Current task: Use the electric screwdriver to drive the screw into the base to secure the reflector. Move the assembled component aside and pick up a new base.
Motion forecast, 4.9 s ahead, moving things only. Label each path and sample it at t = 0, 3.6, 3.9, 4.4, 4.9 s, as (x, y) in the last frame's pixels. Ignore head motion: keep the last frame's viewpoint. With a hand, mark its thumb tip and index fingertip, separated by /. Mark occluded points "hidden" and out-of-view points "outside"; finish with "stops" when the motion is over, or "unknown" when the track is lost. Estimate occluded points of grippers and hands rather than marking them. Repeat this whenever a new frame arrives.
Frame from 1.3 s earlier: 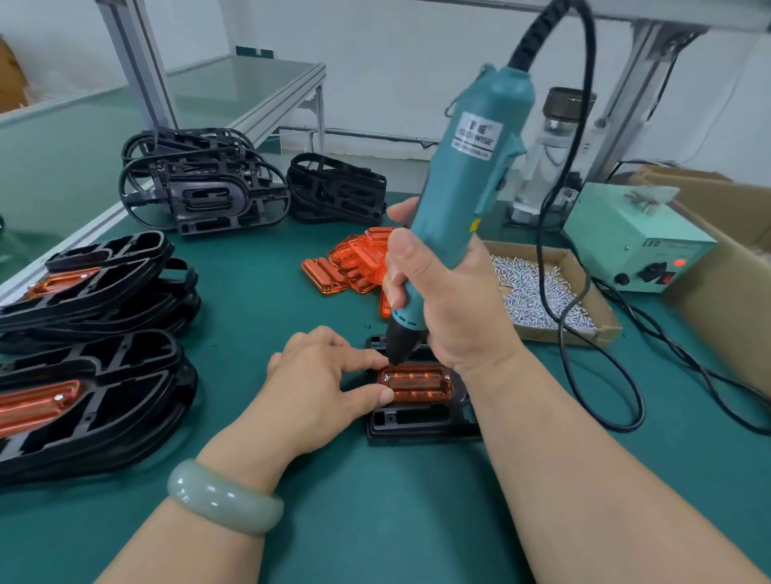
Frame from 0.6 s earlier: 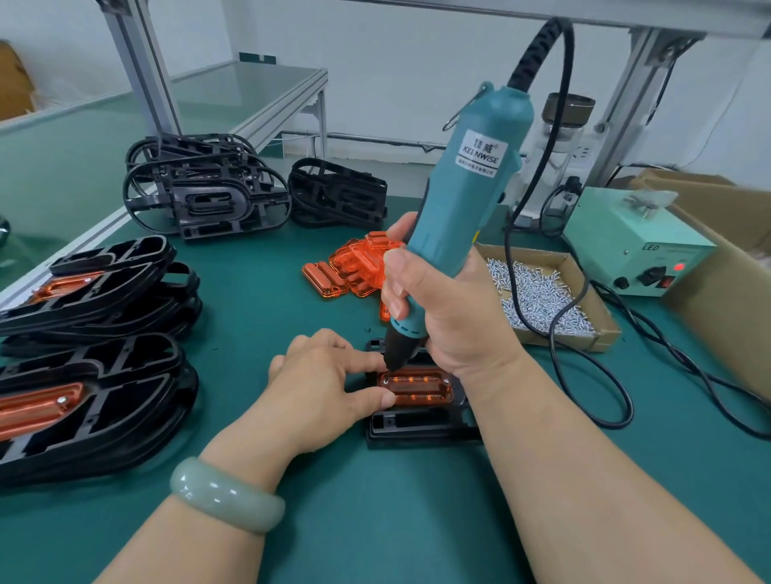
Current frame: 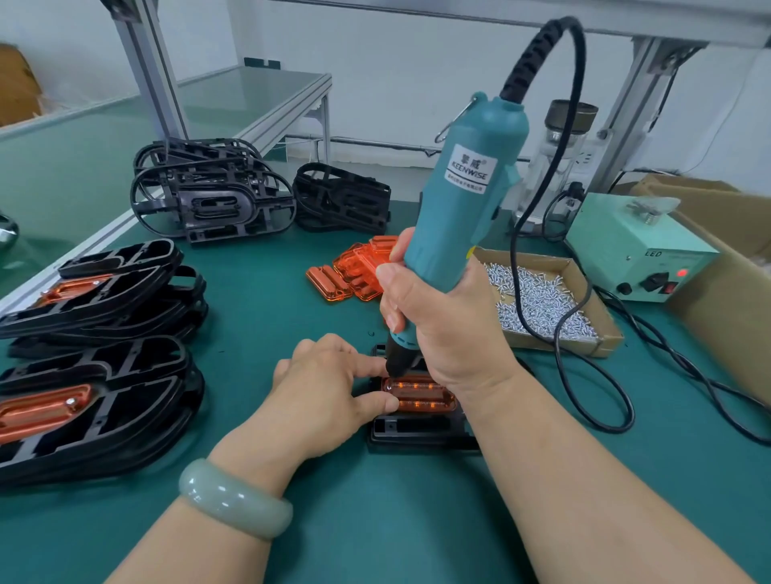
teal electric screwdriver: (458, 219) (593, 305) (591, 305) stops
black plastic base: (422, 409) (138, 295) (138, 290) (147, 301) (128, 308)
left hand: (398, 388)/(392, 353) (158, 293)/(130, 225) (163, 282)/(115, 231) (170, 278)/(154, 249) (174, 257)/(143, 235)
right hand: (377, 267)/(392, 261) (619, 266)/(587, 270) (618, 260)/(581, 266) (610, 257)/(578, 268) (609, 258)/(578, 269)

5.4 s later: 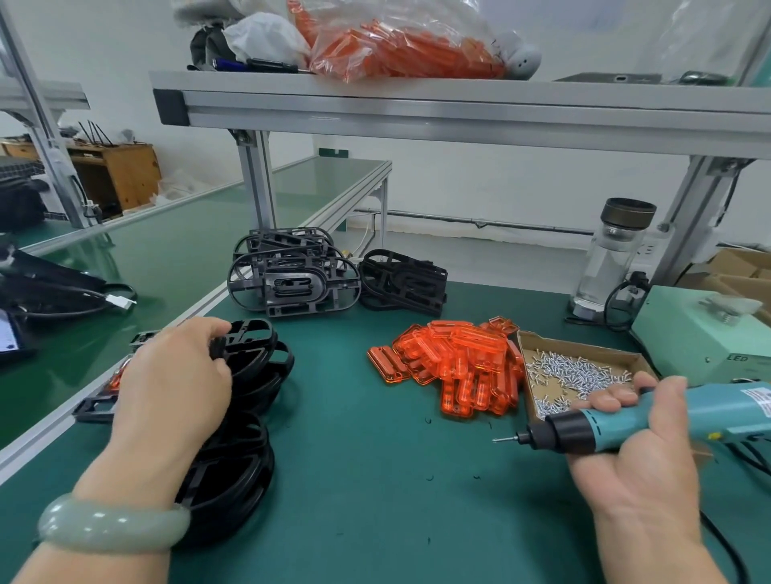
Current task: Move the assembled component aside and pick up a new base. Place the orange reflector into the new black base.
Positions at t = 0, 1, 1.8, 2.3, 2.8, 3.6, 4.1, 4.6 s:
teal electric screwdriver: (658, 418) (655, 418) (657, 413) (658, 410) (666, 413) (698, 422) stops
black plastic base: (187, 376) (160, 418) stops
orange reflector: (118, 377) (160, 423) stops
black plastic base: (404, 281) (404, 281) (408, 275) (405, 280) (418, 287) (452, 453) (433, 484) (467, 464)
left hand: (211, 363)/(223, 323) (341, 359)/(339, 351) (408, 296)/(424, 279) (419, 303)/(432, 295) (450, 308)/(446, 281) (413, 429)/(411, 384) (395, 452)/(385, 385) (448, 415)/(480, 408)

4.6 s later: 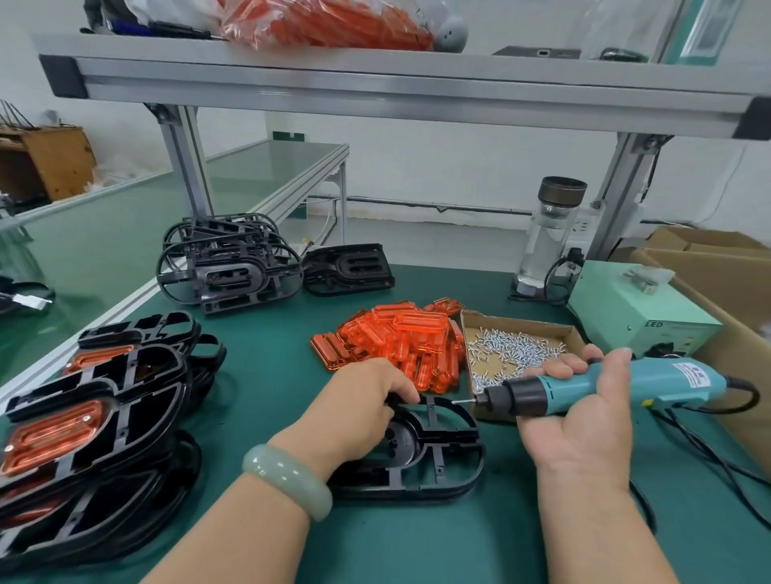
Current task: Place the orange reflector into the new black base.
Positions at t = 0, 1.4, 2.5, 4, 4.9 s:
teal electric screwdriver: (608, 387) (595, 386) (584, 379) (586, 379) (598, 383)
black plastic base: (398, 448) (404, 451) (404, 451) (410, 463) (424, 470)
orange reflector: hidden (392, 341) (408, 384) (383, 458) (387, 463)
left hand: (389, 399)/(420, 390) (384, 328)/(388, 331) (410, 408)/(417, 353) (353, 461)/(395, 449) (493, 373)/(513, 372)
right hand: (618, 354)/(592, 366) (608, 339)/(585, 351) (593, 332)/(570, 346) (591, 333)/(568, 345) (592, 336)/(582, 351)

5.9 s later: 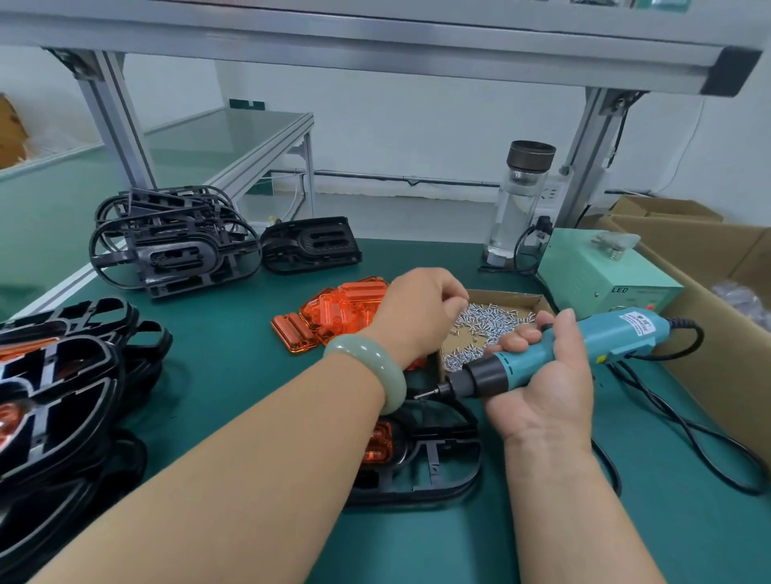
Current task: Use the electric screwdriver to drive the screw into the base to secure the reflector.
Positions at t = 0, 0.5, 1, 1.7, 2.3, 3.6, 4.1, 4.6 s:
teal electric screwdriver: (561, 349) (557, 350) (532, 350) (526, 354) (529, 353) (538, 349) (536, 350) (554, 334)
small silver screw: hidden hidden hidden (348, 393) (353, 398) (367, 394) (367, 395) (390, 412)
left hand: (459, 293)/(465, 296) (328, 319)/(338, 321) (310, 373)/(301, 354) (345, 397)/(362, 398) (349, 403)/(367, 403) (358, 384)/(366, 422) (360, 384)/(370, 379) (371, 426)/(383, 418)
right hand: (559, 302)/(544, 317) (553, 300)/(539, 318) (517, 302)/(508, 318) (538, 304)/(517, 317) (538, 303)/(517, 313) (536, 301)/(516, 316) (537, 302)/(518, 313) (521, 292)/(517, 322)

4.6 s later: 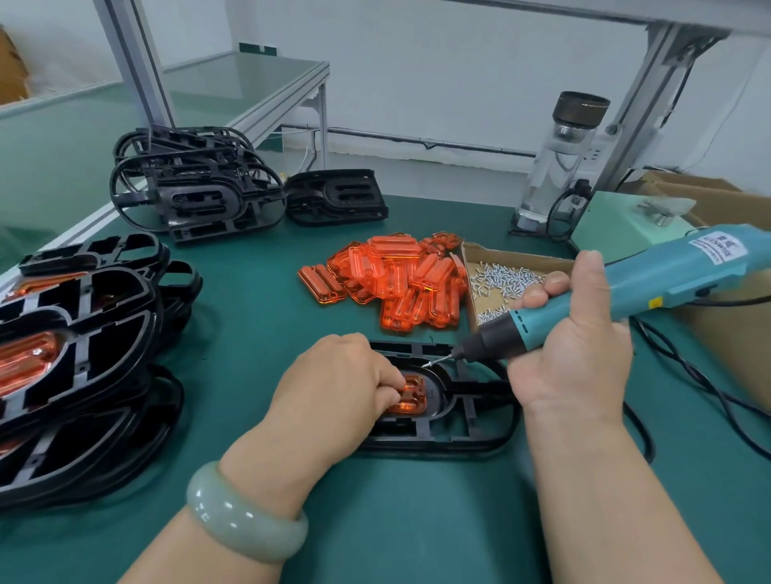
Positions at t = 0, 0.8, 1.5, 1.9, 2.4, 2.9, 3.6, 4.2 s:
teal electric screwdriver: (614, 291) (602, 265) (591, 253) (557, 229) (506, 209) (488, 208) (501, 217) (570, 190)
small silver screw: (428, 364) (430, 391) (425, 396) (423, 397) hidden hidden hidden hidden
right hand: (580, 246)/(573, 277) (531, 255)/(538, 250) (512, 253)/(520, 243) (468, 253)/(476, 233) (431, 245)/(436, 231) (418, 244)/(423, 230) (421, 262)/(433, 259) (474, 216)/(484, 203)

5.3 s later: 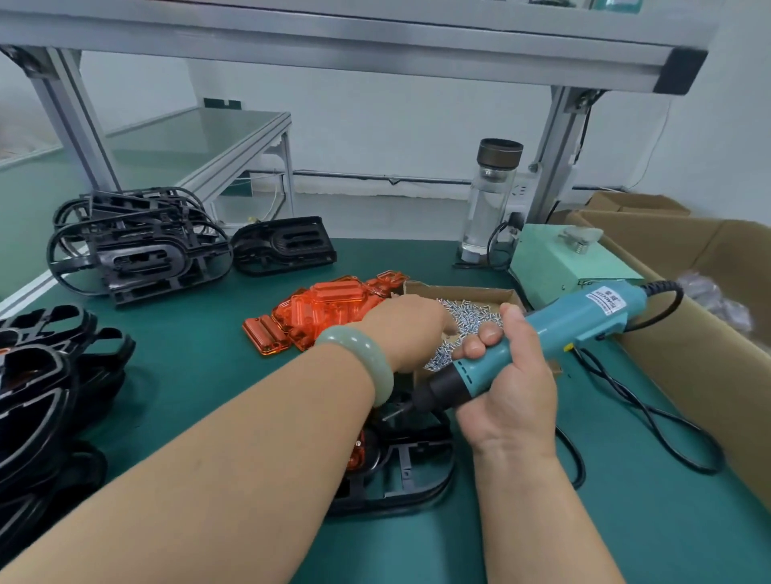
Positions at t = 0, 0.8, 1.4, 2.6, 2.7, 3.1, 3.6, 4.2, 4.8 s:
teal electric screwdriver: (536, 341) (537, 339) (534, 340) (499, 352) (500, 350) (500, 351) (505, 347) (494, 353) (502, 352)
left hand: (430, 329)/(459, 323) (446, 317)/(456, 320) (394, 285)/(400, 288) (332, 400)/(346, 391) (332, 398)/(346, 390) (332, 398)/(349, 401) (336, 391)/(351, 392) (330, 385)/(342, 407) (337, 395)/(345, 382)
right hand: (503, 303)/(506, 317) (506, 303)/(507, 315) (532, 306)/(513, 309) (492, 302)/(489, 310) (489, 302)/(489, 313) (481, 306)/(491, 305) (477, 307)/(490, 300) (477, 310)/(490, 307) (485, 307)/(494, 305)

